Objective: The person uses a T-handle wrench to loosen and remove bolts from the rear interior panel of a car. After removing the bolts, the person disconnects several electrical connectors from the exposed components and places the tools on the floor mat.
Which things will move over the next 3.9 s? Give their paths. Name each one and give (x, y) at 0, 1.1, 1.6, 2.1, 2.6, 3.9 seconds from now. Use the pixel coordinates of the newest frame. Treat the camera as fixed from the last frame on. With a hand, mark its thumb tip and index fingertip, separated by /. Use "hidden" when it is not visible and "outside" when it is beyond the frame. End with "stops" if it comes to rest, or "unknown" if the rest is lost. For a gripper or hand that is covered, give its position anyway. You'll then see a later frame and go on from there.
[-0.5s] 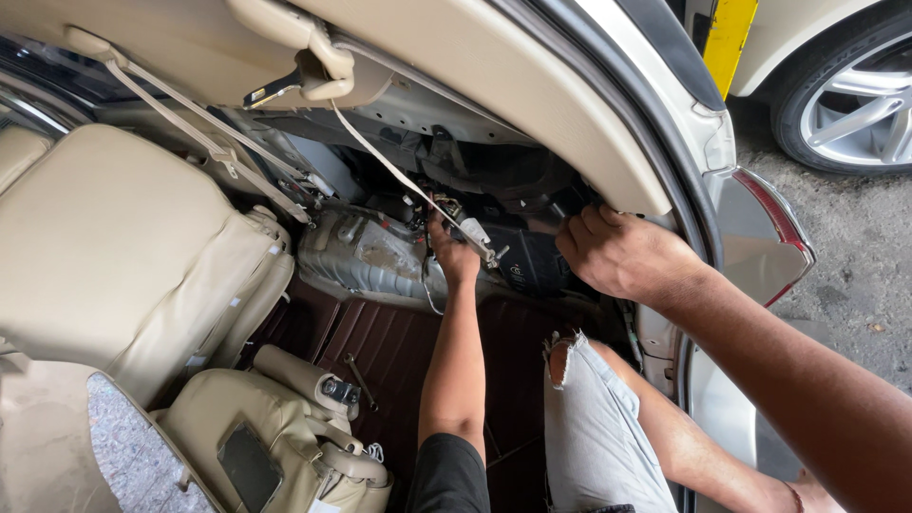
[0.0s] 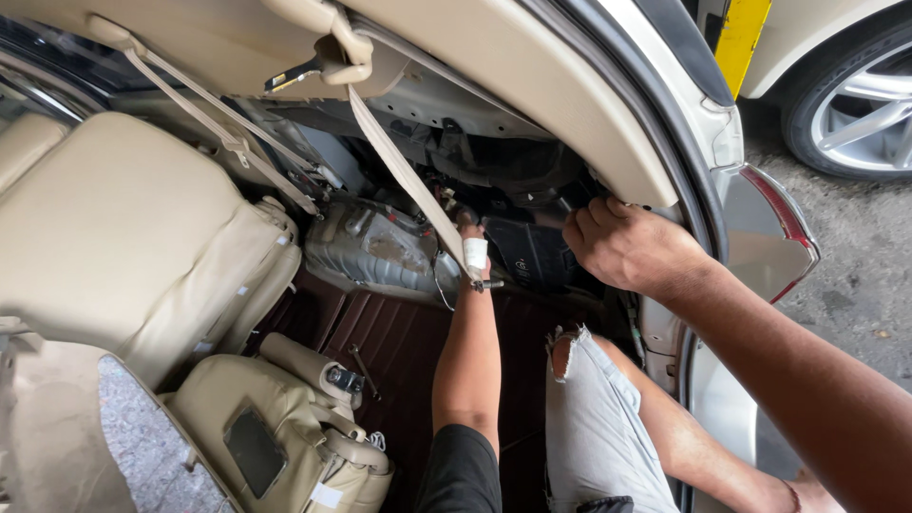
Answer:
thin black wiring harness with connectors: (445, 242) (465, 213) (471, 218) (476, 213) (490, 250) (523, 238)
left hand: (463, 208)/(448, 205) (484, 204)/(475, 185) (487, 187)/(465, 187) (492, 186)/(487, 180) (489, 217)/(487, 216) (471, 216)/(478, 219)

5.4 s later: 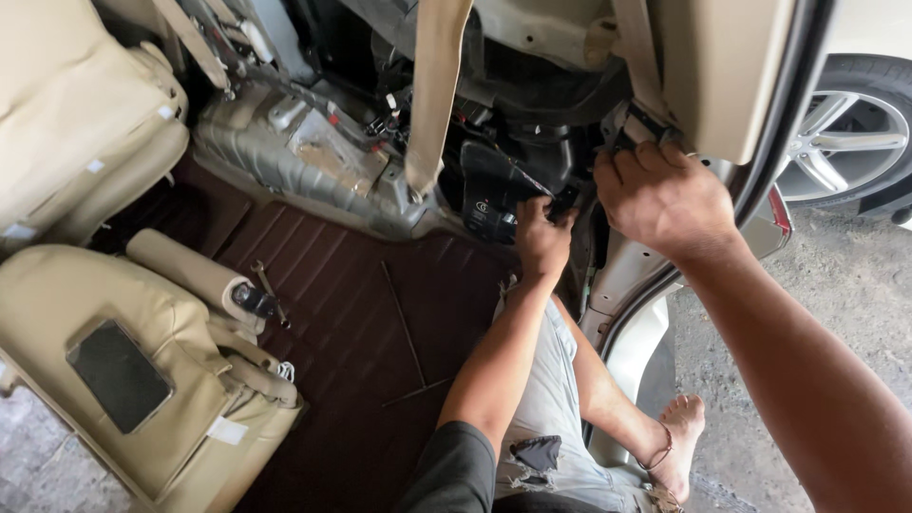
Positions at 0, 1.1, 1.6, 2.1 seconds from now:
left hand: (572, 211)/(549, 200) (580, 194)/(574, 196) (578, 196)/(575, 194) (587, 188)/(579, 193)

